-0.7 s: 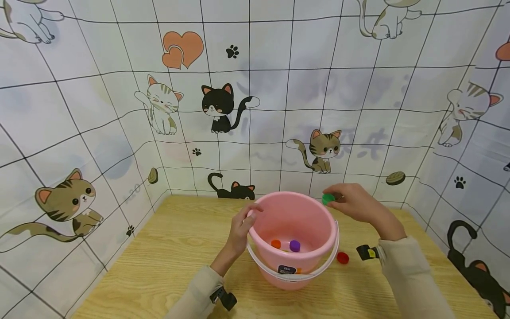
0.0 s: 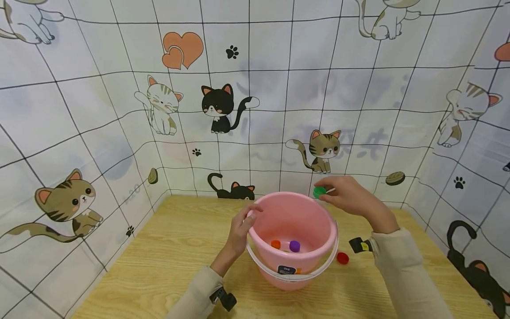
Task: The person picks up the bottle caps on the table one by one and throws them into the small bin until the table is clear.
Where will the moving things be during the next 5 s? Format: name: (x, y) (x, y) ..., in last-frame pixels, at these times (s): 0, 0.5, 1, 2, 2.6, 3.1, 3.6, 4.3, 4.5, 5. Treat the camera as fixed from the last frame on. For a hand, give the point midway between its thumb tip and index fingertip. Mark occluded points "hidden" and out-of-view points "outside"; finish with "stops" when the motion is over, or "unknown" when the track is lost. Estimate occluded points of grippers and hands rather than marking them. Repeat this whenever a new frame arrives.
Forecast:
green bottle cap: (320, 191) (313, 190) (304, 187) (297, 186) (295, 187) (295, 188) (295, 188) (289, 243) stops
right hand: (321, 193) (314, 190) (305, 189) (297, 188) (296, 189) (295, 189) (295, 189) (295, 189) (297, 190) (308, 194)

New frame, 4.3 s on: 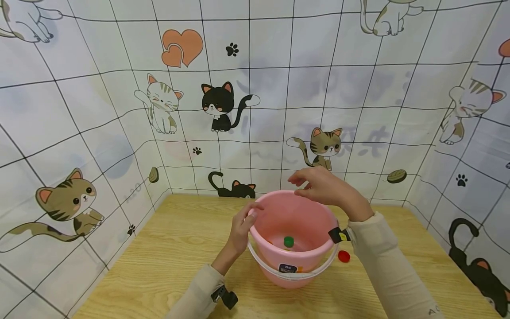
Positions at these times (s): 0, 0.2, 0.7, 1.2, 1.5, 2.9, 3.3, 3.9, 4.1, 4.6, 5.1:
right hand: (296, 188) (298, 188) (309, 192) (328, 201) (335, 207) (334, 243) (341, 250) (345, 253) (346, 256) stops

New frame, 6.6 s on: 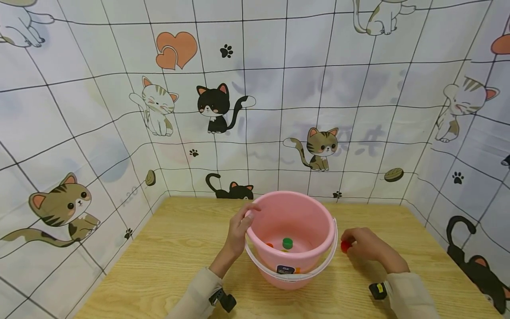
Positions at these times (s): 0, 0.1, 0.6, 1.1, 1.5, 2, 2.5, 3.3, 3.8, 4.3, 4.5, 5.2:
red bottle cap: (345, 245) (345, 245) (346, 242) (344, 238) (345, 235) (346, 231) (347, 227) (346, 221) (346, 211) (342, 201) (341, 200) (332, 191)
right hand: (348, 249) (347, 248) (345, 246) (343, 241) (345, 238) (345, 234) (346, 232) (346, 225) (345, 214) (341, 204) (341, 202) (332, 193)

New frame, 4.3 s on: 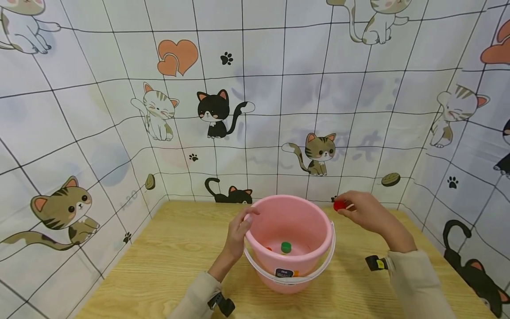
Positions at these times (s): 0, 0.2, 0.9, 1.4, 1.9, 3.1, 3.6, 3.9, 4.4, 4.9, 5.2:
red bottle cap: (339, 205) (339, 203) (330, 194) (318, 187) (305, 185) (293, 186) stops
right hand: (339, 208) (338, 206) (330, 197) (317, 189) (306, 187) (295, 188) stops

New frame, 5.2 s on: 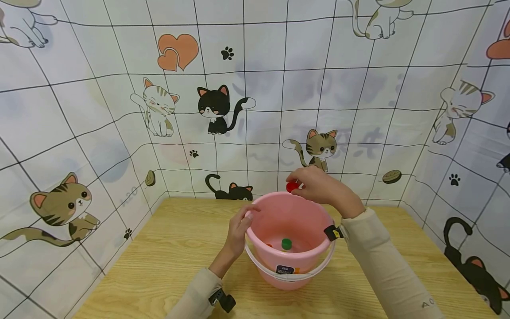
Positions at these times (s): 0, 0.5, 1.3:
red bottle cap: (292, 186) (293, 187) (277, 242)

